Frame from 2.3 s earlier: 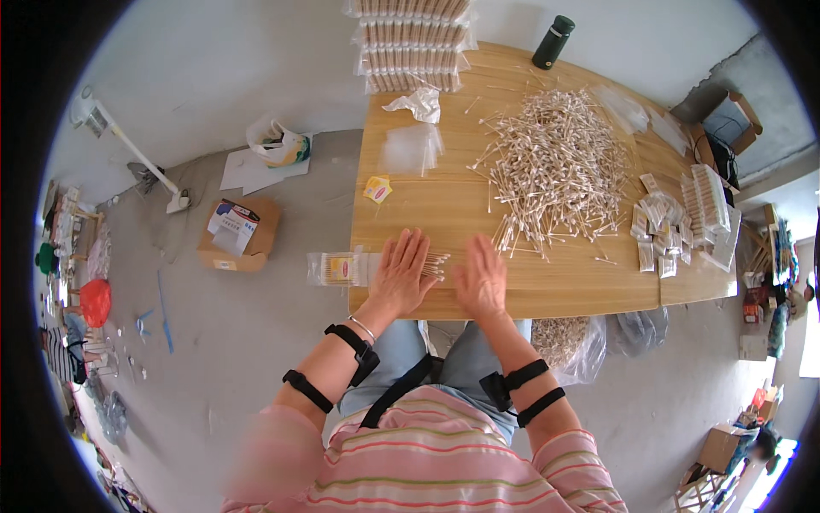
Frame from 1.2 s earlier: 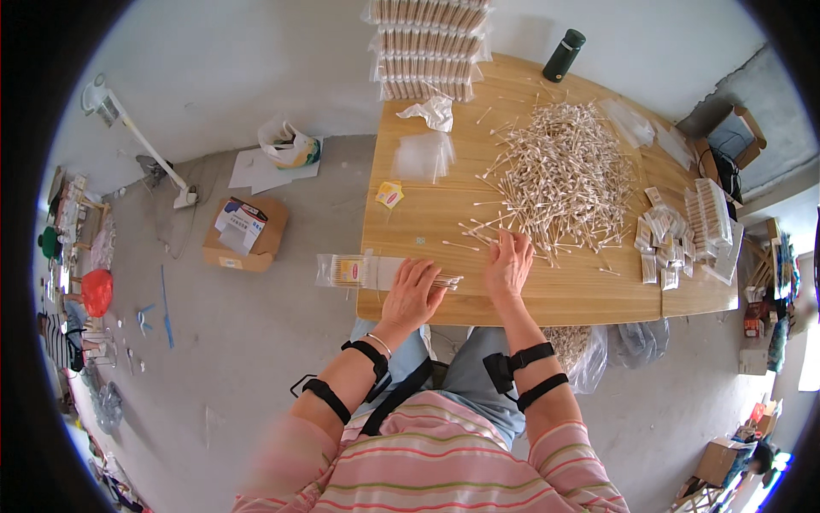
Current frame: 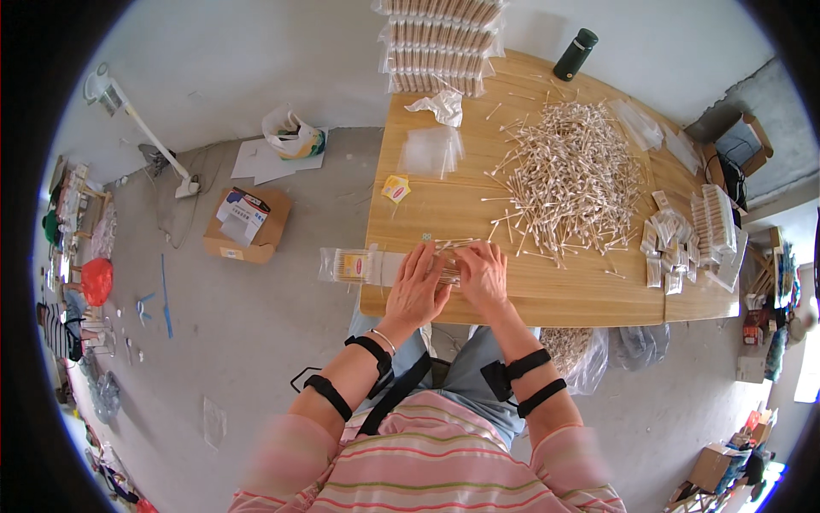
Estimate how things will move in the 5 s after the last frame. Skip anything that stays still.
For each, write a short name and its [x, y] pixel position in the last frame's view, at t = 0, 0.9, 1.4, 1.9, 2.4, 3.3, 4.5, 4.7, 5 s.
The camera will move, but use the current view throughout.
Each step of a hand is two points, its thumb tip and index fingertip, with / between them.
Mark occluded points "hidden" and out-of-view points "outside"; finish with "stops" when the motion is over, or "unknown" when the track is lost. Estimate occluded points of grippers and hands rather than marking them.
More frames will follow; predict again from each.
bunch of cotton swabs: [448, 267] [449, 272] [456, 269] [424, 270] [436, 270] [440, 269] [432, 269] stops
left hand: [446, 286]/[441, 255] [448, 289]/[445, 258] [466, 276]/[449, 230] [407, 267]/[401, 241] [410, 260]/[404, 237] [414, 251]/[412, 231] [412, 261]/[407, 239] [409, 262]/[405, 242] [410, 251]/[407, 233]
right hand: [462, 262]/[458, 254] [463, 257]/[466, 239] [486, 263]/[488, 248] [431, 295]/[438, 261] [448, 270]/[456, 240] [456, 251]/[452, 245] [424, 287]/[436, 249] stops

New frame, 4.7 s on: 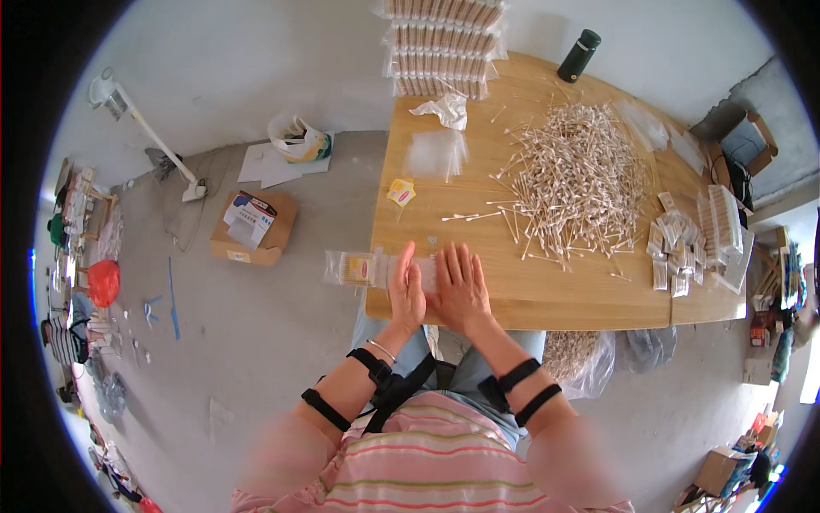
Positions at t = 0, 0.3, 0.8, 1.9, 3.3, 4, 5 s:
bunch of cotton swabs: [433, 273] [435, 272] [456, 274] [452, 268] [445, 273] [453, 272] [454, 274]
left hand: [415, 265]/[411, 245] [416, 254]/[413, 235] [432, 258]/[431, 236] [426, 318]/[426, 311] [425, 259]/[422, 238] [411, 268]/[412, 246] [426, 275]/[436, 265]
right hand: [426, 290]/[442, 249] [430, 288]/[445, 247] [481, 255]/[493, 233] [437, 300]/[453, 249] [435, 302]/[449, 259] [467, 262]/[466, 261] [477, 282]/[478, 278]

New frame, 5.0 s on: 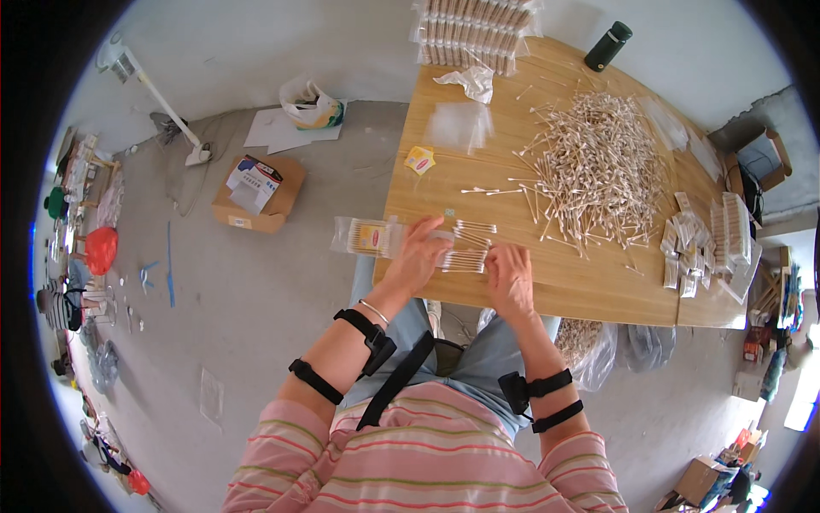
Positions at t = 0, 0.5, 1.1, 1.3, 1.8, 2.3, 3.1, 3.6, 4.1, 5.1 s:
left hand: [438, 250]/[449, 241] [421, 270]/[438, 253] [430, 317]/[431, 310] [441, 318]/[434, 315] [457, 267]/[452, 230] [456, 274]/[448, 231] [457, 271]/[448, 231] [461, 271]/[459, 243] [460, 268]/[449, 231] [444, 256]/[439, 227]
right hand: [490, 261]/[492, 258] [469, 281]/[472, 278] [481, 275]/[483, 245] [512, 277]/[511, 269] [560, 302]/[561, 298] [481, 256]/[481, 250] [487, 245]/[484, 240] [572, 310]/[571, 307] [497, 273]/[499, 248] [482, 257]/[486, 230]

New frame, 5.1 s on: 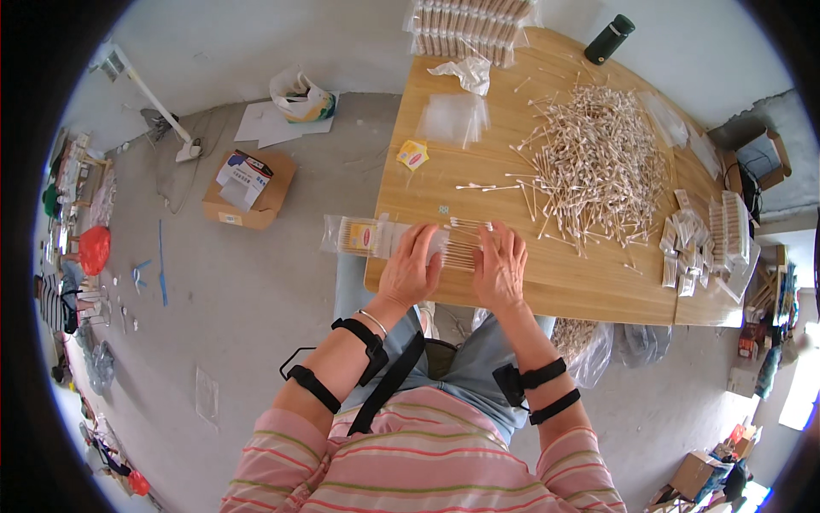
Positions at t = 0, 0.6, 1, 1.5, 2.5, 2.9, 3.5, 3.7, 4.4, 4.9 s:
left hand: [438, 254]/[433, 224] [441, 229]/[433, 201] [414, 228]/[423, 205] [462, 267]/[445, 221] [455, 253]/[444, 213] [458, 254]/[455, 223] [453, 248]/[451, 223] [433, 227]/[432, 207] [404, 226]/[419, 204] [418, 227]/[430, 200]
right hand: [477, 255]/[482, 226] [506, 237]/[514, 216] [467, 248]/[491, 216] [479, 258]/[502, 223] [482, 247]/[477, 232] [492, 233]/[488, 221] [481, 231]/[479, 225] [505, 232]/[501, 219] [457, 271]/[491, 222] [487, 242]/[506, 219]

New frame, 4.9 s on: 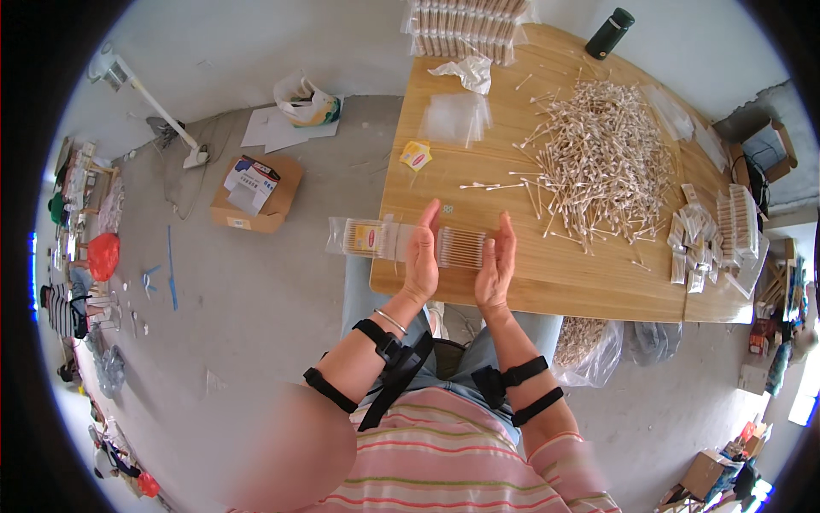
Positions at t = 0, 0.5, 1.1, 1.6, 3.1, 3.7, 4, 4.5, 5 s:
left hand: [421, 228]/[434, 201] [419, 229]/[434, 200] [421, 223]/[436, 199] [453, 293]/[451, 260] [463, 283]/[448, 243] [464, 274]/[449, 237] [460, 266]/[448, 233] [448, 262]/[447, 227] [432, 235]/[423, 209]
right hand: [491, 241]/[510, 218] [510, 239]/[518, 215] [438, 273]/[469, 228] [443, 273]/[470, 227] [447, 272]/[469, 225] [445, 270]/[469, 226] [445, 270]/[470, 227] [441, 273]/[468, 227] [433, 282]/[467, 234]

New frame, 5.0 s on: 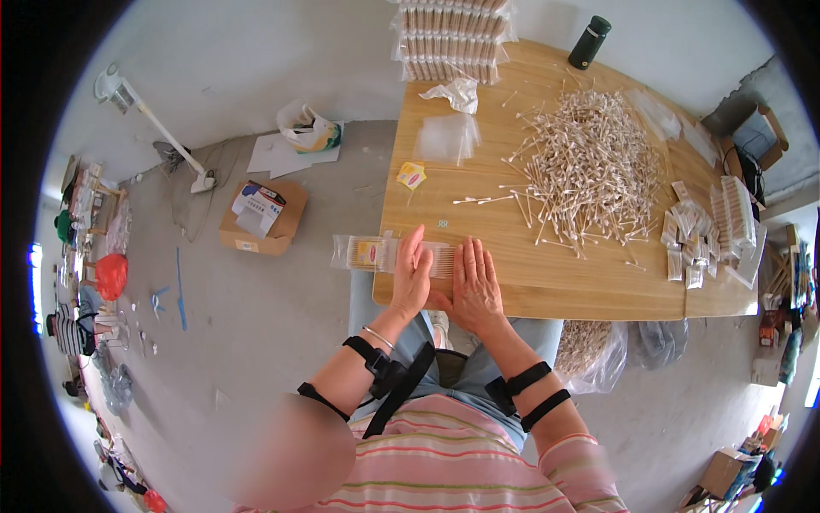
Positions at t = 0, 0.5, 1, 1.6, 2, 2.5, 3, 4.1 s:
bunch of cotton swabs: [447, 260] [441, 259] [416, 258] [414, 257] [415, 256] [405, 257] [389, 256] [372, 253]
left hand: [430, 249]/[421, 225] [417, 246]/[426, 225] [387, 239]/[399, 221] [395, 238]/[404, 222] [398, 238]/[402, 221] [365, 242]/[360, 227] [358, 238]/[359, 225] [354, 244]/[366, 221]
right hand: [434, 294]/[464, 247] [431, 290]/[456, 251] [406, 282]/[428, 246] [407, 277]/[428, 240] [405, 280]/[426, 241] [398, 286]/[423, 245] [383, 283]/[407, 242] [384, 249]/[394, 221]

